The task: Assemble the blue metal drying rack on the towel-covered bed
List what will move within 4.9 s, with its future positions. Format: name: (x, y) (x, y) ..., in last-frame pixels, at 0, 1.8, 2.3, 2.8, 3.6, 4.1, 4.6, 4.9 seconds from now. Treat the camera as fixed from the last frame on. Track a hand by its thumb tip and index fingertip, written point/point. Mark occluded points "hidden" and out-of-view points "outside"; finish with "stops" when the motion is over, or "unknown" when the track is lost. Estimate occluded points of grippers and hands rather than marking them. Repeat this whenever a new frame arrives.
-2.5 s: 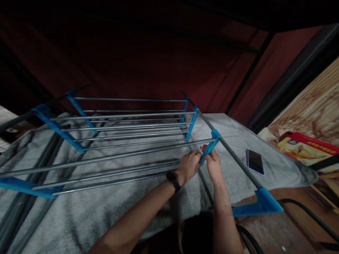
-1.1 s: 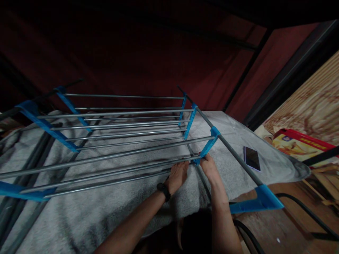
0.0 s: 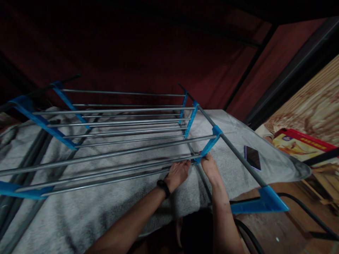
blue and grey metal drying rack: (131, 137) (140, 145) (133, 145) stops
left hand: (185, 168)/(191, 164) (169, 175)/(173, 172) (77, 200)/(81, 196) (45, 208)/(45, 192) (50, 201)/(53, 194) stops
right hand: (202, 159)/(198, 154) (201, 162)/(202, 163) (155, 183)/(153, 185) (127, 185)/(124, 182) (124, 185)/(124, 184) stops

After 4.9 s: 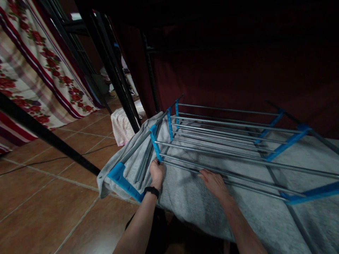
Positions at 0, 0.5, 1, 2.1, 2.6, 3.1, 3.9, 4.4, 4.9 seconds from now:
right hand: (200, 175)/(199, 175) (200, 174)/(200, 176) (200, 175)/(200, 173) (200, 174)/(200, 173) (200, 174)/(200, 174) (202, 175)/(199, 173) (202, 177)/(196, 169) (205, 169)/(202, 164) (207, 170)/(203, 164)

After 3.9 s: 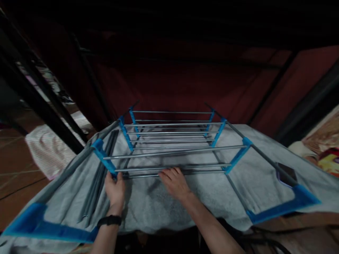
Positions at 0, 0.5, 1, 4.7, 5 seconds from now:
grey metal rod: hidden hidden hidden (170, 175) (177, 177)
left hand: (121, 172)/(118, 169) (118, 173)/(118, 173) (121, 176)/(111, 172) (124, 210)/(132, 201) (137, 204)/(142, 198)
right hand: (164, 180)/(157, 175) (167, 171)/(163, 167) (168, 172)/(164, 167) (192, 175)/(187, 167) (195, 166)/(191, 166)

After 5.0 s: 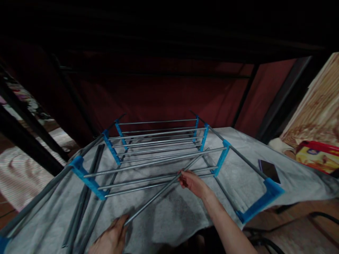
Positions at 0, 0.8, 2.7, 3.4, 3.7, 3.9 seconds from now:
grey metal rod: (165, 188) (177, 196) (158, 200) stops
left hand: (124, 224)/(131, 216) (168, 207)/(174, 200) unknown
right hand: (183, 173)/(179, 174) (188, 187)/(182, 191) (141, 166)/(138, 162) stops

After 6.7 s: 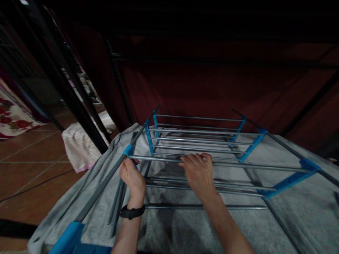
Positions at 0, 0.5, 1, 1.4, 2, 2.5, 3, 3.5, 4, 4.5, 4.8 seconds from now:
left hand: (126, 159)/(135, 162) (126, 160)/(135, 162) (128, 160)/(134, 156) (152, 171)/(153, 168) (153, 151)/(147, 146) (150, 130)/(148, 124) stops
right hand: (180, 163)/(180, 161) (182, 164)/(179, 160) (178, 172)/(171, 166) (174, 179)/(167, 178) (183, 156)/(175, 152) (176, 133)/(173, 130) stops

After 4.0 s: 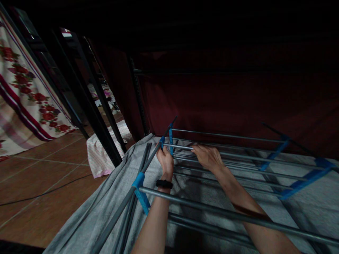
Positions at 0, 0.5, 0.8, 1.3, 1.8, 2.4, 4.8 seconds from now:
grey metal rod: (229, 155) (229, 156) (229, 156) (230, 158) (222, 150) (221, 151) (218, 160)
right hand: (193, 152)/(192, 150) (193, 151)/(192, 150) (194, 152)/(191, 149) (192, 153)/(191, 151) (192, 150)/(193, 151) (195, 151)/(196, 150) (193, 158)/(194, 157)

